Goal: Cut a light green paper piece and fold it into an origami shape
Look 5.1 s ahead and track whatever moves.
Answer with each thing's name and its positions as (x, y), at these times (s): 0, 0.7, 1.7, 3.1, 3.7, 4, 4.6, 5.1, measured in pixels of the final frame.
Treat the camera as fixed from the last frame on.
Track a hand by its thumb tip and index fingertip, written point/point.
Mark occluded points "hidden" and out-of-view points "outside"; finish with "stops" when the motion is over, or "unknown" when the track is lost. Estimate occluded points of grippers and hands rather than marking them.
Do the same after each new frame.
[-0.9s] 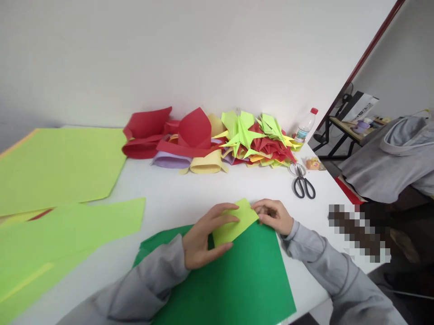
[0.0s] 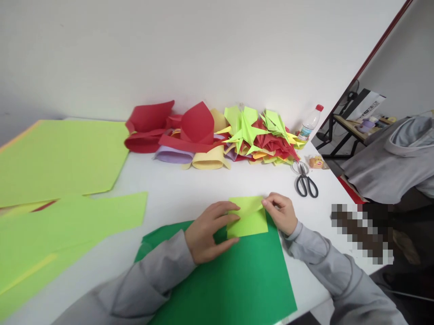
light green origami paper: (248, 218) (238, 219) (239, 220) (247, 222) (247, 220) (234, 213) (230, 206) (235, 211)
left hand: (234, 234)/(241, 220) (226, 235)/(234, 232) (210, 252)/(229, 250) (229, 248)/(236, 235) (221, 233)/(234, 225) (214, 213)/(216, 214) (221, 218)/(218, 220) (216, 217)/(217, 219)
right hand: (262, 202)/(263, 211) (257, 227)/(247, 227) (255, 230)/(252, 225) (271, 201)/(261, 200) (263, 213)/(256, 193) (248, 253)/(256, 192) (242, 237)/(245, 203) (261, 211)/(252, 210)

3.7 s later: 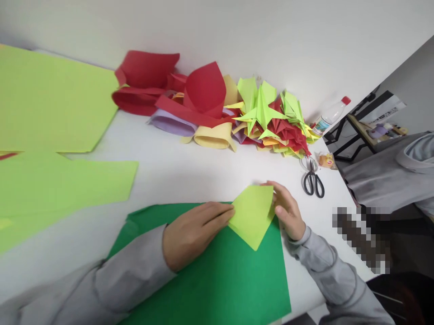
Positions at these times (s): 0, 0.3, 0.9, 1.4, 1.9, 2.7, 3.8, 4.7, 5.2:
light green origami paper: (253, 214) (239, 204) (236, 196) (242, 203) (237, 195) (248, 223) (244, 211) (233, 214) (233, 215)
left hand: (221, 224)/(236, 216) (217, 200)/(218, 201) (225, 208)/(220, 209) (220, 206)/(219, 208) (193, 177)/(189, 178) (219, 206)/(225, 189) (223, 227)/(235, 221) (227, 255)/(243, 224) (218, 245)/(231, 233)
right hand: (274, 210)/(265, 185) (251, 252)/(267, 184) (246, 233)/(253, 195) (271, 207)/(260, 204) (280, 193)/(276, 188) (266, 215)/(254, 206) (261, 210)/(266, 186) (256, 254)/(241, 225) (247, 264)/(241, 216)

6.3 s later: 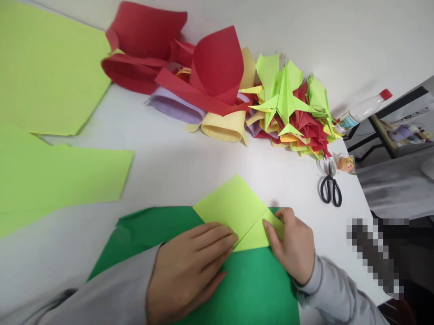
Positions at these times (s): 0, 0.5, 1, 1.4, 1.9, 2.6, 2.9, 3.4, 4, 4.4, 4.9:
left hand: (227, 263)/(240, 254) (227, 260)/(236, 256) (225, 271)/(242, 265) (227, 274)/(244, 257) (227, 272)/(242, 257) (228, 273)/(246, 255) (235, 279)/(251, 255) (234, 285)/(252, 253) (236, 286)/(252, 252) (234, 285)/(250, 255) (233, 283)/(250, 255)
right hand: (267, 221)/(276, 218) (266, 220)/(275, 219) (267, 220)/(275, 219) (267, 220)/(275, 220) (267, 220)/(274, 219) (266, 224)/(268, 210) (256, 232)/(267, 211) (251, 238)/(266, 213) (253, 239)/(267, 212) (272, 236)/(285, 205) (305, 234)/(307, 214)

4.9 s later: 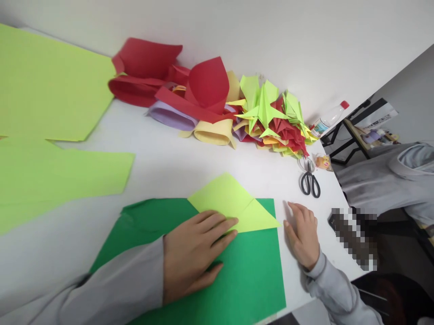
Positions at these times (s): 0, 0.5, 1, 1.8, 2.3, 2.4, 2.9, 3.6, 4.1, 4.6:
light green origami paper: (231, 206) (229, 205) (230, 206) (225, 204) (219, 200) (218, 200) (206, 190) (200, 200) (217, 198) (225, 196)
left hand: (223, 263)/(238, 239) (225, 264)/(238, 237) (213, 247)/(230, 241) (227, 232)/(227, 235) (225, 235)/(231, 236) (223, 234)/(231, 237) (197, 217)/(218, 216) (222, 235)/(231, 232) (212, 240)/(231, 227) (208, 227)/(224, 222)
right hand: (287, 220)/(288, 203) (263, 239)/(250, 229) (254, 240)/(249, 234) (237, 233)/(237, 228) (232, 233)/(234, 235) (235, 230)/(240, 234) (270, 202)/(268, 206) (240, 228)/(234, 223) (246, 228)/(240, 222) (253, 221)/(247, 216)

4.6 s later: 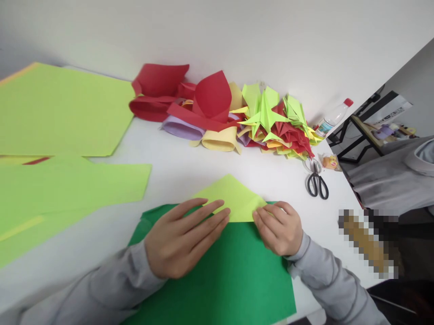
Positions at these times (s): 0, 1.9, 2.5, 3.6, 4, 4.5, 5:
light green origami paper: (231, 200) (249, 214) (243, 208) stops
right hand: (258, 223)/(253, 219) (269, 234)/(279, 215) (257, 234)/(251, 232) (257, 208)/(262, 201) (256, 207)/(261, 205) (256, 207)/(256, 202) (256, 207)/(255, 203)

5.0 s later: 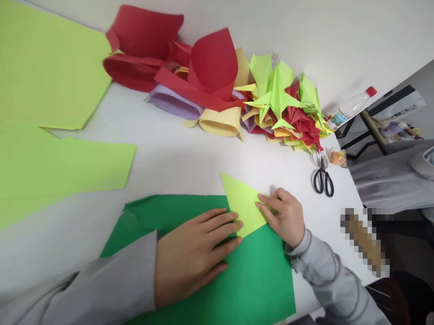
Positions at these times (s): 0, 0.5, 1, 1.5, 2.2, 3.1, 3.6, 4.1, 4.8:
left hand: (231, 262)/(244, 245) (225, 263)/(242, 254) (235, 270)/(248, 242) (235, 268)/(250, 236) (236, 273)/(250, 239) (240, 268)/(250, 239) stops
right hand: (259, 203)/(258, 197) (259, 203)/(258, 197) (259, 204)/(258, 197) (259, 204)/(258, 197) (254, 222)/(259, 196) (256, 225)/(261, 193) (286, 208)/(292, 182) (305, 200)/(302, 180) (266, 226)/(263, 193)

